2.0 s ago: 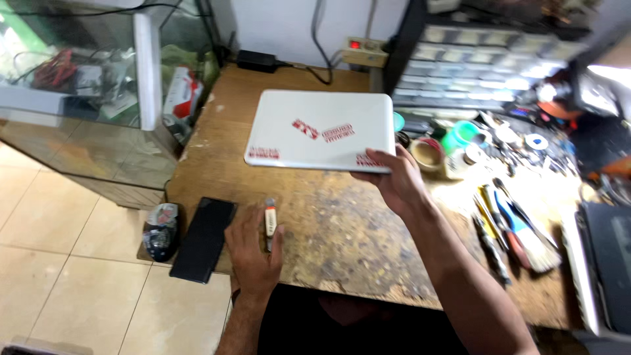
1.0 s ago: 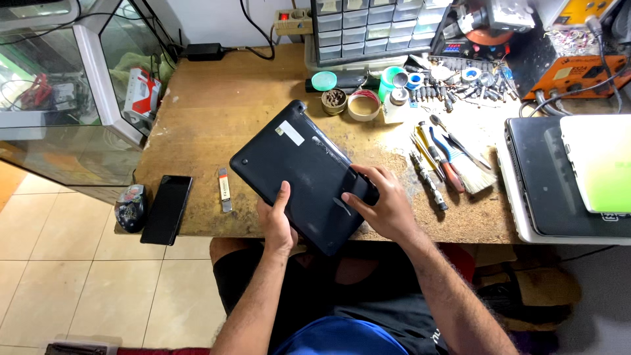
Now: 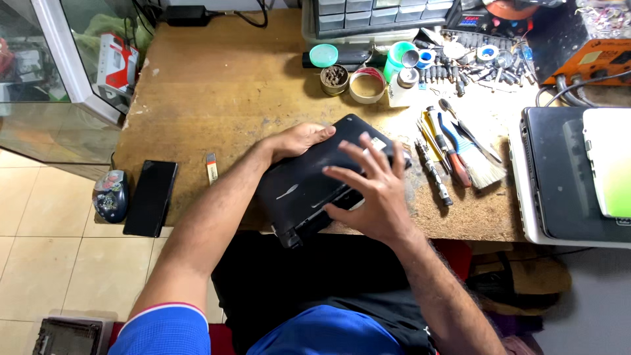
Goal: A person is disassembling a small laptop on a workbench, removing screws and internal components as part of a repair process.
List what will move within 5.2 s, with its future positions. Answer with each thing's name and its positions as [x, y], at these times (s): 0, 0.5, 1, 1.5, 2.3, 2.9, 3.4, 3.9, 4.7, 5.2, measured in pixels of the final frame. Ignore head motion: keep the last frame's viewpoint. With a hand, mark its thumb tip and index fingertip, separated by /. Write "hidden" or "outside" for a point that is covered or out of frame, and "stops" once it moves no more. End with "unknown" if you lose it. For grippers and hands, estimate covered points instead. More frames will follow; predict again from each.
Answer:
laptop bottom cover panel: [320, 176] [332, 168] [331, 169] [318, 169] [318, 167] [289, 124] [239, 91] [227, 109] stops
black and silver screwdriver: [433, 172] [433, 172] [433, 172] [433, 172] [433, 172] [433, 172] [433, 172] [433, 172] [393, 166] [388, 167]
left hand: [340, 125]/[331, 149] [347, 133]/[338, 125] [299, 171]/[296, 143] [305, 220]/[294, 179] [306, 218]/[299, 189] [268, 155]/[267, 149] [211, 112]/[216, 115] [281, 166]/[270, 142] [355, 185]/[354, 162] [347, 184]/[365, 178]
right hand: [324, 204]/[325, 172] [331, 205]/[343, 194] [331, 207]/[333, 195] [327, 204]/[330, 189] [331, 204]/[329, 193] [364, 197]/[385, 177] [377, 183]/[381, 158] [419, 182]/[422, 171] [393, 166]/[394, 166] [384, 167]/[389, 166]

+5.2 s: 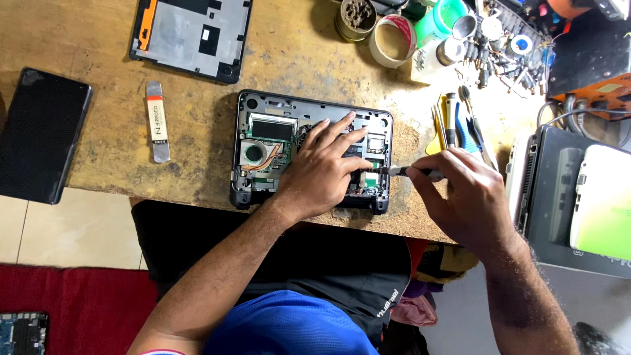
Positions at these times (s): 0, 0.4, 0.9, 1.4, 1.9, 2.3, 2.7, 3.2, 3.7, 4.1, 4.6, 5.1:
black and silver screwdriver: [414, 172] [415, 171] [406, 170] [405, 163] [385, 153] [400, 155] [387, 167] [387, 165] [386, 167] [389, 167] [418, 153] [346, 161]
left hand: [347, 170]/[370, 168] [345, 171]/[369, 169] [346, 172]/[368, 168] [356, 170]/[367, 154] [381, 170]/[388, 155] [388, 169]/[386, 149] [347, 158]/[351, 134] [343, 146]/[351, 137] [340, 140]/[350, 135] [353, 163]/[357, 155] [357, 158]/[347, 148] [200, 107]/[191, 96]
right hand: [412, 171]/[418, 171] [410, 168]/[412, 172] [399, 171]/[403, 173] [399, 166]/[418, 167] [372, 158]/[387, 152] [393, 161]/[391, 154] [385, 163]/[384, 155] [397, 169]/[383, 163] [394, 177]/[381, 156] [390, 173]/[384, 167] [423, 154]/[423, 149] [328, 171]/[333, 162]

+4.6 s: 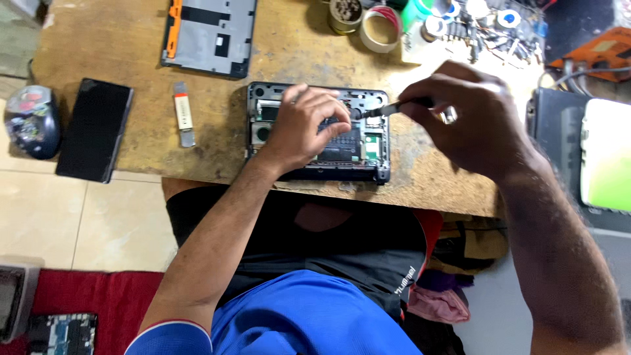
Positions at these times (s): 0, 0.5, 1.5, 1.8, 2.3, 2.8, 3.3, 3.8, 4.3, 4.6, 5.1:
black and silver screwdriver: [399, 106] [339, 126] hidden hidden [313, 147] [313, 146] [301, 147] [307, 151] [326, 104] [319, 108] [312, 109]
left hand: [352, 126]/[345, 122] [219, 102]/[212, 93] [287, 133]/[297, 129] [286, 135]/[295, 131] [288, 137]/[297, 130] [289, 137]/[297, 131] [292, 142]/[295, 141] [298, 158]/[300, 156] [256, 118]/[259, 132] [204, 99]/[196, 103] [207, 100]/[206, 97]
right hand: [403, 106]/[401, 101] [325, 135]/[329, 127] [340, 146]/[323, 147] [351, 167]/[299, 143] [318, 165]/[309, 139] [306, 159]/[307, 129] [302, 150]/[306, 138] [307, 151]/[306, 139] [328, 104]/[325, 102] [322, 104]/[321, 106] [315, 108]/[327, 100]

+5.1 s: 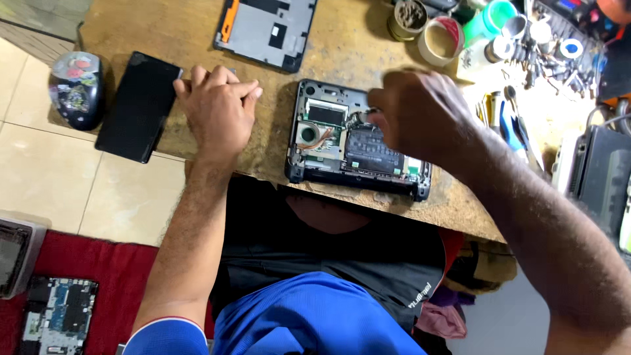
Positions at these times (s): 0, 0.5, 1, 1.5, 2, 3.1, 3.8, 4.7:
black and silver screwdriver: [367, 117] [356, 119] [361, 118] [364, 116] [369, 115] [407, 94] [402, 109] hidden
left hand: [255, 91]/[255, 87] [338, 132]/[336, 124] [354, 156]/[354, 146] [354, 157]/[354, 146] [354, 157]/[354, 146] [332, 118]/[330, 115] [242, 86]/[243, 79] [355, 122]/[350, 121]
right hand: [371, 117]/[383, 111] [353, 116]/[356, 92] [368, 113]/[371, 104] [369, 119]/[364, 106] [373, 120]/[365, 105] [397, 104]/[403, 87] [396, 115]/[397, 116] [393, 153]/[396, 126]

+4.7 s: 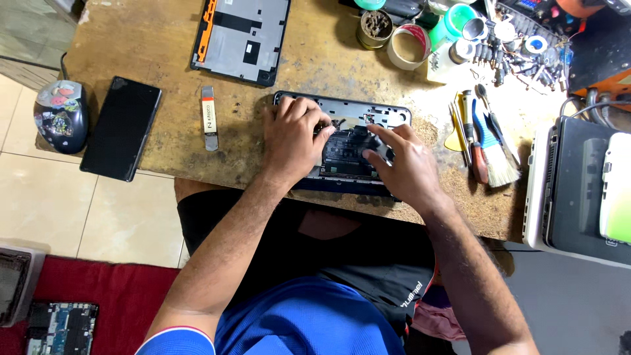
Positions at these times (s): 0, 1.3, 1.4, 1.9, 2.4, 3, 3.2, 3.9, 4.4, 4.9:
black and silver screwdriver: hidden [449, 106] [459, 112] [433, 100] [409, 91] [384, 93] [387, 91] [381, 97] [389, 88] [392, 87]
black hard drive in caddy: [348, 153] [302, 63] [258, 30] [229, 40] stops
left hand: [331, 127]/[326, 126] [278, 54]/[270, 81] [235, 22]/[233, 45] [207, 26]/[187, 21] [342, 85]/[343, 81] [363, 129]/[367, 119] [359, 127]/[357, 112] [358, 119]/[358, 109] [358, 110]/[358, 108] [356, 109]/[356, 111]
right hand: [370, 154]/[370, 127] [426, 114]/[415, 105] [443, 102]/[437, 117] [418, 95]/[422, 100] [393, 97]/[410, 82] [380, 88]/[387, 81] [378, 93]/[395, 88] [380, 87]/[392, 94] [393, 80]/[381, 79] [406, 83]/[386, 81]

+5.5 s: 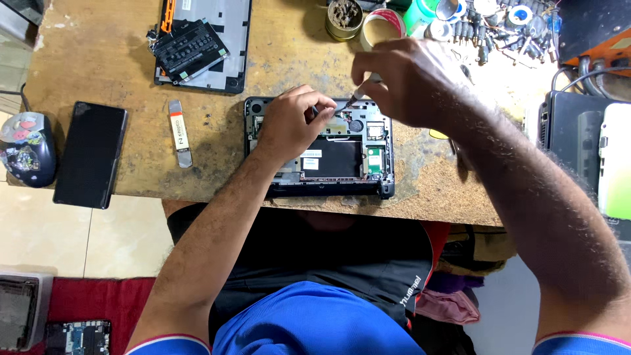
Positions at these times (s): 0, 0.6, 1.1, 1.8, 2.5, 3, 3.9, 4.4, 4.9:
black and silver screwdriver: [365, 87] [371, 85] [382, 58] [398, 113] [387, 96] [405, 107] [436, 111] [443, 114] [417, 97]
small black coin-cell battery: [356, 126] [356, 126] [356, 126] [362, 122] [369, 117] [372, 138] [406, 132] [410, 125] [394, 106]
left hand: [334, 110]/[333, 110] [341, 113]/[339, 100] [331, 98]/[330, 104] [327, 93]/[324, 105] [323, 89]/[322, 101] [321, 87]/[321, 100] [224, 106]/[219, 109] [202, 104]/[197, 102] [203, 89]/[191, 96]
right hand: [359, 83]/[360, 86] [369, 97]/[368, 88] [376, 63]/[384, 50] [350, 118]/[353, 114] [369, 105]/[364, 108] [379, 119]/[368, 124] [404, 117]/[396, 117] [411, 118]/[407, 113] [393, 113]/[388, 107]

